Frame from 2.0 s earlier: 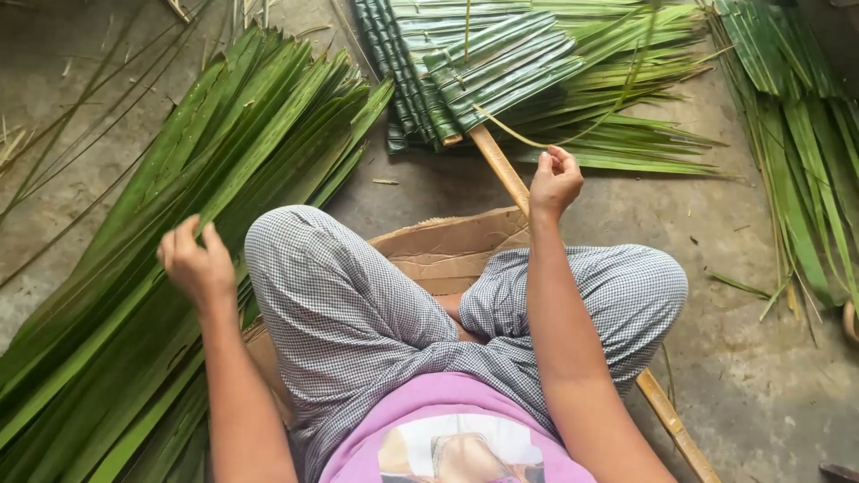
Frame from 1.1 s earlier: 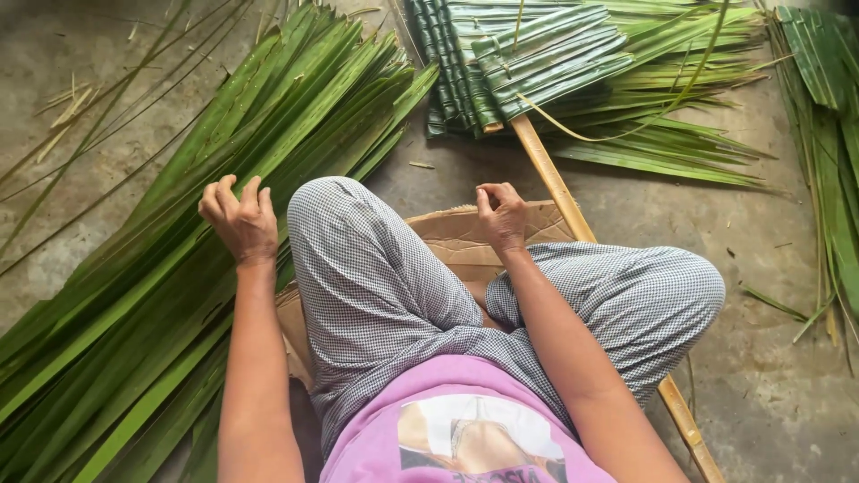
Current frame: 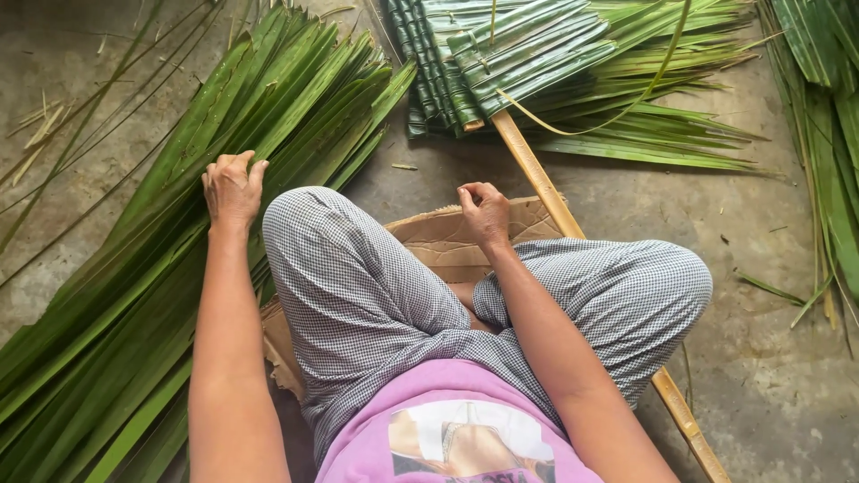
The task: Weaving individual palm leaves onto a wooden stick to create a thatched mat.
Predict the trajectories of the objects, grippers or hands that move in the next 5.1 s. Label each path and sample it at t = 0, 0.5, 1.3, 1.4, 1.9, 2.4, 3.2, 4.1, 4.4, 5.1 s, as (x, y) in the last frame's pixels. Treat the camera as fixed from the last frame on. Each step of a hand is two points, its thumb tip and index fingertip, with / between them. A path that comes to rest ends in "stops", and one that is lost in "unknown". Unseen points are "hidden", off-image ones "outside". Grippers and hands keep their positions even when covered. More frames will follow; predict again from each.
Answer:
long green palm leaf: hidden (202, 187) (262, 148) (290, 145) (333, 140) (373, 161) (334, 159) (367, 163) (399, 169) (416, 171)
left hand: (265, 161)/(254, 156) (252, 150)/(253, 157) (294, 136)/(296, 135) (332, 135)/(334, 140) (440, 157)/(437, 144) (440, 141)/(440, 136) (442, 152)/(454, 128) (478, 139)/(489, 116) (505, 158)/(502, 116) (493, 161)/(500, 120)
right hand: (460, 193)/(460, 191) (458, 194)/(458, 192) (435, 196)/(438, 162) (438, 192)/(445, 165) (511, 143)/(516, 136) (507, 149)/(517, 144) (512, 149)/(511, 151) (544, 123)/(547, 130) (562, 108)/(567, 115) (539, 111)/(529, 124)

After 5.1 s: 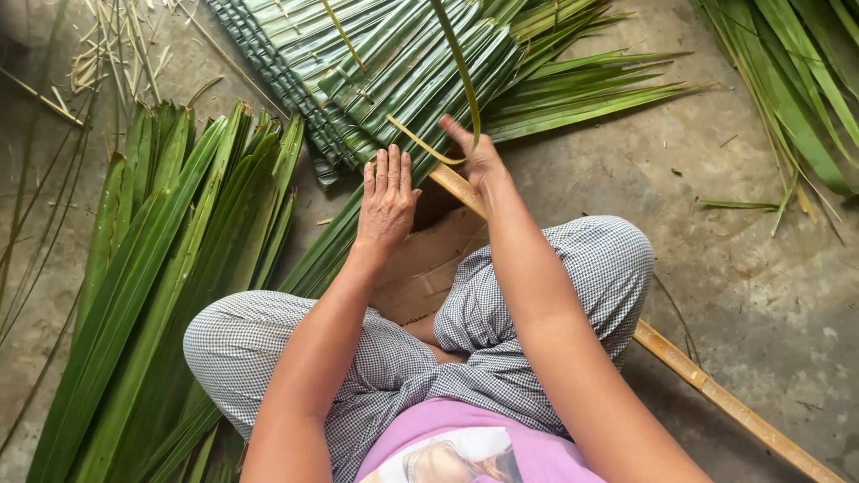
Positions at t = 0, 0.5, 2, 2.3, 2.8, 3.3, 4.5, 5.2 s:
long green palm leaf: (346, 231) (346, 231) (347, 238) (351, 240) (369, 227) (356, 210) (469, 140) (452, 156)
wooden stick with woven leaf mat: (403, 97) (404, 102) (396, 112) (385, 115) (379, 118) (384, 116) (398, 134) (393, 136)
left hand: (419, 191)/(406, 153) (419, 192)/(406, 157) (380, 200)/(372, 196) (394, 202)/(389, 204) (400, 159)/(403, 181) (402, 160)/(403, 180) (410, 180)/(409, 196) (388, 179)/(400, 191)
right hand: (448, 118)/(448, 129) (425, 139)/(431, 141) (408, 146)/(417, 145) (409, 147)/(418, 149) (404, 157)/(414, 157) (411, 153)/(444, 178) (462, 98)/(486, 127) (454, 119)/(470, 130)

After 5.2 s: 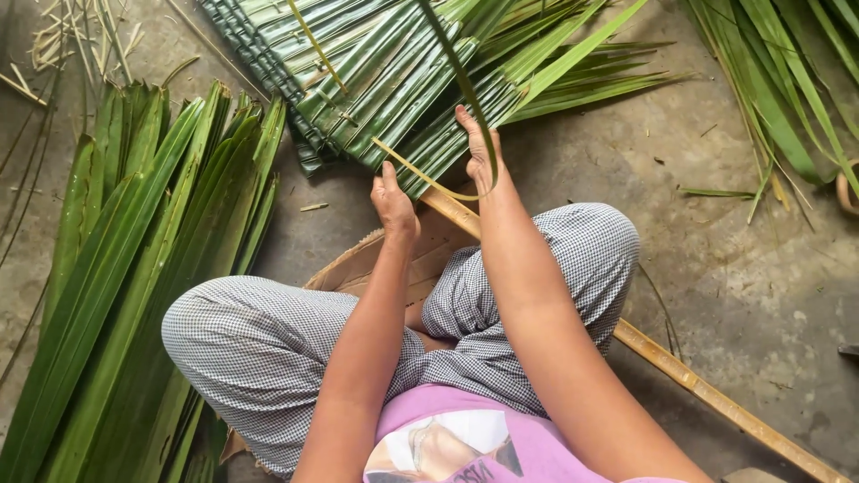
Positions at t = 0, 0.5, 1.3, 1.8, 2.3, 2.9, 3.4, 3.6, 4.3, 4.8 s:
long green palm leaf: (450, 141) (447, 144) (443, 143) (438, 138) (437, 135) (439, 133) (437, 132) (435, 132) (457, 106) (461, 102)
wooden stick with woven leaf mat: (392, 118) (391, 116) (386, 108) (386, 112) (389, 115) (394, 114) (395, 115) (392, 115) (408, 92) (408, 91)
thin yellow-green binding strip: (491, 185) (491, 185) (491, 185) (491, 185) (491, 185) (491, 185) (491, 185) (491, 185) (491, 185) (531, 115)
left hand: (384, 163)/(396, 176) (376, 169)/(389, 170) (317, 114)/(295, 90) (322, 122)/(299, 94) (375, 156)/(379, 172) (386, 152)/(388, 167) (388, 150)/(388, 170) (385, 150)/(385, 167) (385, 143)/(385, 145) (360, 63)/(355, 56)
right hand: (453, 103)/(467, 115) (461, 109)/(465, 118) (466, 113)/(463, 120) (458, 98)/(455, 106) (449, 90)/(455, 113) (442, 98)/(442, 100) (438, 94)/(438, 92) (437, 90)/(442, 105) (416, 106)/(421, 118) (416, 119)/(412, 116)

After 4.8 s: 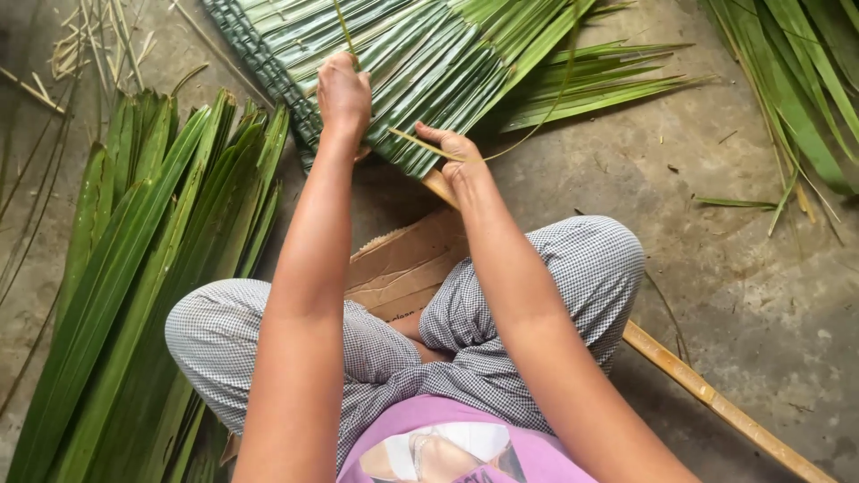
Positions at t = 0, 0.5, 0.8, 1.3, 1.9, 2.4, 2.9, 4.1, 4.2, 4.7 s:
long green palm leaf: (463, 113) (461, 116) (461, 115) (461, 117) (461, 117) (459, 114) (491, 86) (523, 67) (526, 62) (520, 70)
wooden stick with woven leaf mat: (409, 102) (407, 105) (404, 104) (404, 107) (406, 105) (406, 101) (438, 70) (462, 48) (466, 43) (458, 54)
thin yellow-green binding strip: (523, 140) (516, 128) (533, 180) (541, 201) (581, 210) (580, 209) (666, 173) (697, 132) (677, 100) (647, 102)
left hand: (361, 76)/(357, 69) (348, 51)/(343, 56) (369, 123)/(367, 128) (390, 130)/(389, 132) (394, 129)/(393, 133) (398, 138)/(396, 141) (430, 79)/(423, 88) (446, 123)/(449, 96) (453, 132)/(454, 136) (428, 142)/(436, 130)
right hand: (418, 130)/(414, 127) (415, 129)/(414, 132) (415, 125)/(414, 129) (410, 123)/(421, 129) (403, 124)/(422, 128) (400, 127)/(420, 127) (438, 104)/(439, 99) (472, 78)/(467, 73) (477, 74)/(473, 69) (468, 86)/(464, 83)

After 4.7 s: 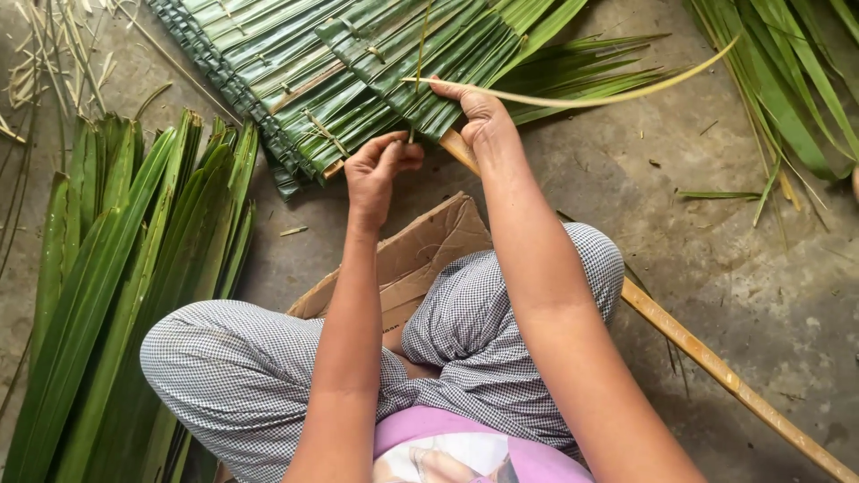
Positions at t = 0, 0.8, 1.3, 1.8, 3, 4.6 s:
long green palm leaf: (486, 67) (476, 81) (472, 85) (475, 89) (445, 93) (459, 92)
wooden stick with woven leaf mat: (423, 54) (414, 67) (409, 73) (414, 76) (382, 88) (397, 92)
thin yellow-green binding strip: (597, 102) (596, 124) (606, 123) (606, 128) (454, 117) (402, 50)
left hand: (397, 145)/(405, 133) (419, 153)/(416, 141) (417, 151)/(422, 153) (407, 164)/(412, 158) (438, 163)/(446, 159) (351, 42)/(345, 42)
right hand: (435, 86)/(431, 83) (424, 98)/(423, 92) (412, 100)/(426, 102) (400, 99)/(424, 109) (385, 112)/(392, 129) (399, 111)/(414, 118)

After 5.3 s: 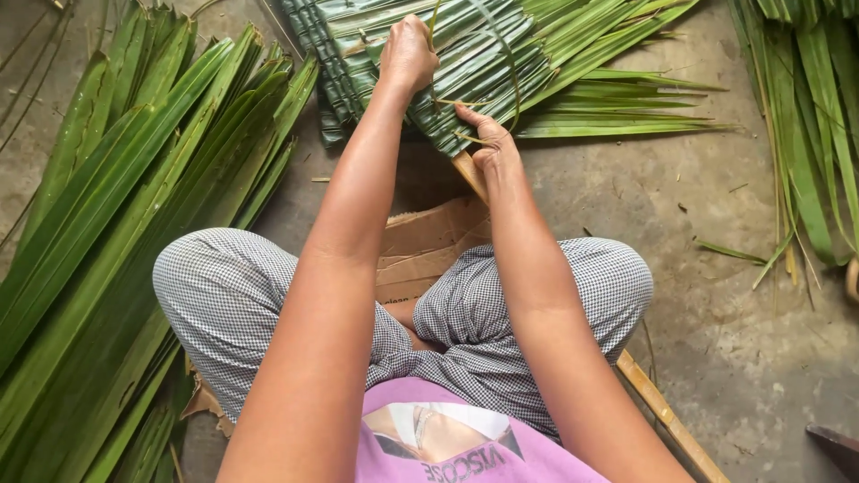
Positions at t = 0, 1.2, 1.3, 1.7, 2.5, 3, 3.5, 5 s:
long green palm leaf: (510, 101) (512, 84) (510, 83) (507, 79) (505, 85) (506, 89) (506, 88) hidden
wooden stick with woven leaf mat: (459, 81) (449, 66) (448, 65) (449, 62) (447, 66) (448, 72) (445, 71) (473, 80)
thin yellow-green binding strip: (510, 60) (498, 42) (464, 38) (545, 137) (550, 184) (531, 193) (538, 205) (579, 169)
left hand: (424, 55)/(428, 54) (466, 125)/(465, 126) (475, 130)/(475, 139) (522, 162)/(533, 128) (535, 205)/(542, 165) (532, 199)/(541, 197) (536, 209)/(552, 216) (263, 93)/(248, 83)
right hand: (456, 108)/(456, 105) (451, 95)/(458, 105) (446, 100)/(454, 111) (461, 92)/(456, 115) (458, 91)/(439, 104) (452, 98)/(447, 112) (451, 93)/(447, 108) (491, 195)/(505, 193)

